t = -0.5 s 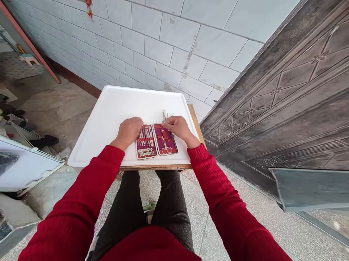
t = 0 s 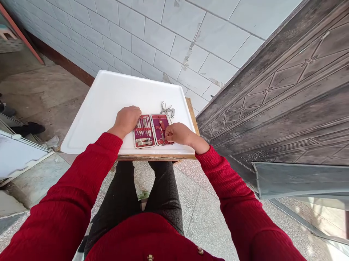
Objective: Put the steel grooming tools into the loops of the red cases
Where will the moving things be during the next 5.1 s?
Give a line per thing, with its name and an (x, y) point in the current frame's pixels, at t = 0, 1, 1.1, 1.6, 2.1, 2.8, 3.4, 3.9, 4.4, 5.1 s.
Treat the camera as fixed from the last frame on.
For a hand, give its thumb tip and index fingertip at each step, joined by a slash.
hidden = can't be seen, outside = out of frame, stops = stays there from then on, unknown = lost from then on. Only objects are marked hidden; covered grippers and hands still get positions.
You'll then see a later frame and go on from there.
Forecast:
small steel scissors: (162, 137) (176, 123) (175, 121) (173, 117) stops
steel nail clippers: (144, 142) (144, 142) (144, 142) (144, 142) (143, 143) (157, 136) (144, 108) (144, 108) (142, 104) (142, 104)
right hand: (169, 140)/(169, 143) (180, 128)/(182, 127) (179, 126)/(181, 125) (155, 129)/(156, 131) (147, 145)/(148, 143) (161, 139)/(163, 137) (145, 110)/(146, 110) (149, 110)/(146, 112) (147, 111)/(144, 114) (147, 111)/(144, 113)

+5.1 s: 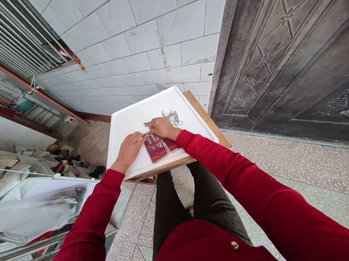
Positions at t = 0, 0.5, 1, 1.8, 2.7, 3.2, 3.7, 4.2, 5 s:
slim steel manicure tool: (147, 144) (148, 143) (147, 141) (143, 136) (141, 128) (140, 128) (140, 127) hidden hidden
slim steel manicure tool: hidden hidden hidden hidden hidden (147, 142) (147, 140) (145, 135) hidden
left hand: (142, 142)/(146, 141) (144, 139)/(150, 141) (142, 138)/(149, 139) (138, 133)/(142, 135) (133, 128)/(136, 130) (143, 139)/(147, 140) (144, 138)/(149, 139) (138, 135)/(145, 136) (146, 137)/(151, 138)

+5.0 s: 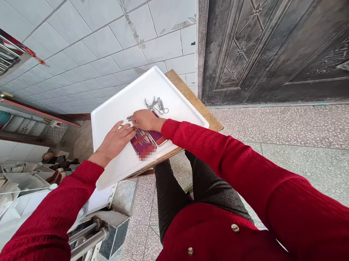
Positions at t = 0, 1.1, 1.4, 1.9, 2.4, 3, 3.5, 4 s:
slim steel manicure tool: (136, 137) (135, 134) (130, 133) (123, 129) hidden hidden hidden hidden
slim steel manicure tool: hidden hidden hidden (138, 133) (138, 133) (139, 133) (138, 133) (124, 127)
left hand: (129, 135)/(136, 134) (127, 133)/(132, 133) (120, 132)/(127, 133) (115, 128)/(118, 130) (126, 140)/(131, 141) (129, 138)/(134, 140) (129, 139)/(135, 139) (113, 131)/(121, 132)

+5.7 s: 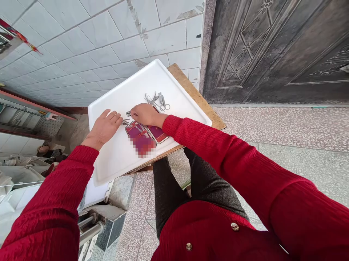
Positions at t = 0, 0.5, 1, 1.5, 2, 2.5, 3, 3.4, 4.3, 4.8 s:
slim steel manicure tool: (141, 130) (141, 130) (143, 130) (138, 124) (126, 122) hidden hidden hidden hidden hidden
slim steel manicure tool: hidden hidden hidden hidden (144, 131) (144, 131) (145, 130) (144, 127) (142, 126) (129, 121)
left hand: (117, 122)/(127, 120) (135, 130)/(140, 130) (133, 129)/(139, 128) (127, 127)/(135, 126) (117, 122)/(126, 120) (133, 125)/(140, 125) (136, 126)/(141, 127) (133, 126)/(139, 125) (133, 126)/(140, 125) (122, 119)/(128, 121)
right hand: (134, 115)/(134, 118) (134, 115)/(134, 118) (134, 114)/(134, 117) (134, 114)/(134, 117) (134, 114)/(133, 117) (139, 108)/(137, 111) (139, 113)/(139, 115) stops

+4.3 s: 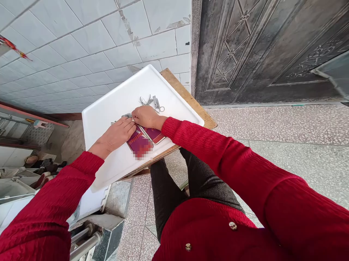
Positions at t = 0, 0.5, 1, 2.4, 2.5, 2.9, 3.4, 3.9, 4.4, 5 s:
slim steel manicure tool: (139, 129) (125, 125) (115, 126) hidden hidden hidden hidden hidden hidden hidden
left hand: (130, 129)/(136, 128) (118, 123)/(124, 125) (109, 120)/(113, 122) (65, 138)/(94, 139) (65, 137)/(95, 136) (87, 134)/(103, 129) (97, 133)/(97, 125) (88, 135)/(102, 132) (83, 137)/(98, 131) (89, 136)/(108, 135)
right hand: (135, 117)/(136, 119) (136, 117)/(135, 120) (136, 118)/(136, 121) (136, 122)/(137, 124) (136, 121)/(138, 124) (136, 122)/(138, 125) (136, 122)/(138, 125) (121, 128)/(122, 131) (123, 127)/(126, 129) (121, 130)/(124, 131)

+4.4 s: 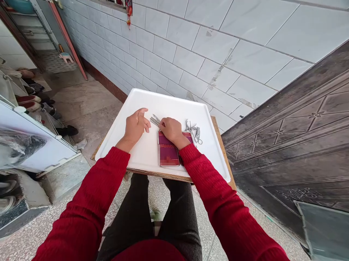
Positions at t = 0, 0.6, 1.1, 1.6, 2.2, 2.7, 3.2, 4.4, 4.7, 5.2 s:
left hand: (144, 108)/(149, 112) (149, 112)/(152, 122) (144, 110)/(149, 112) (146, 111)/(150, 118) (141, 108)/(147, 114) (149, 116)/(152, 113) (148, 117)/(152, 113) (154, 120)/(155, 116) (162, 158)/(163, 151) (162, 165)/(162, 158)
right hand: (162, 124)/(161, 127) (160, 125)/(158, 128) (162, 125)/(160, 127) (164, 124)/(162, 127) (163, 124)/(160, 127) (161, 122)/(160, 124) (163, 123)/(162, 124) (164, 137)/(159, 124) (162, 139)/(158, 129) (162, 140)/(154, 129)

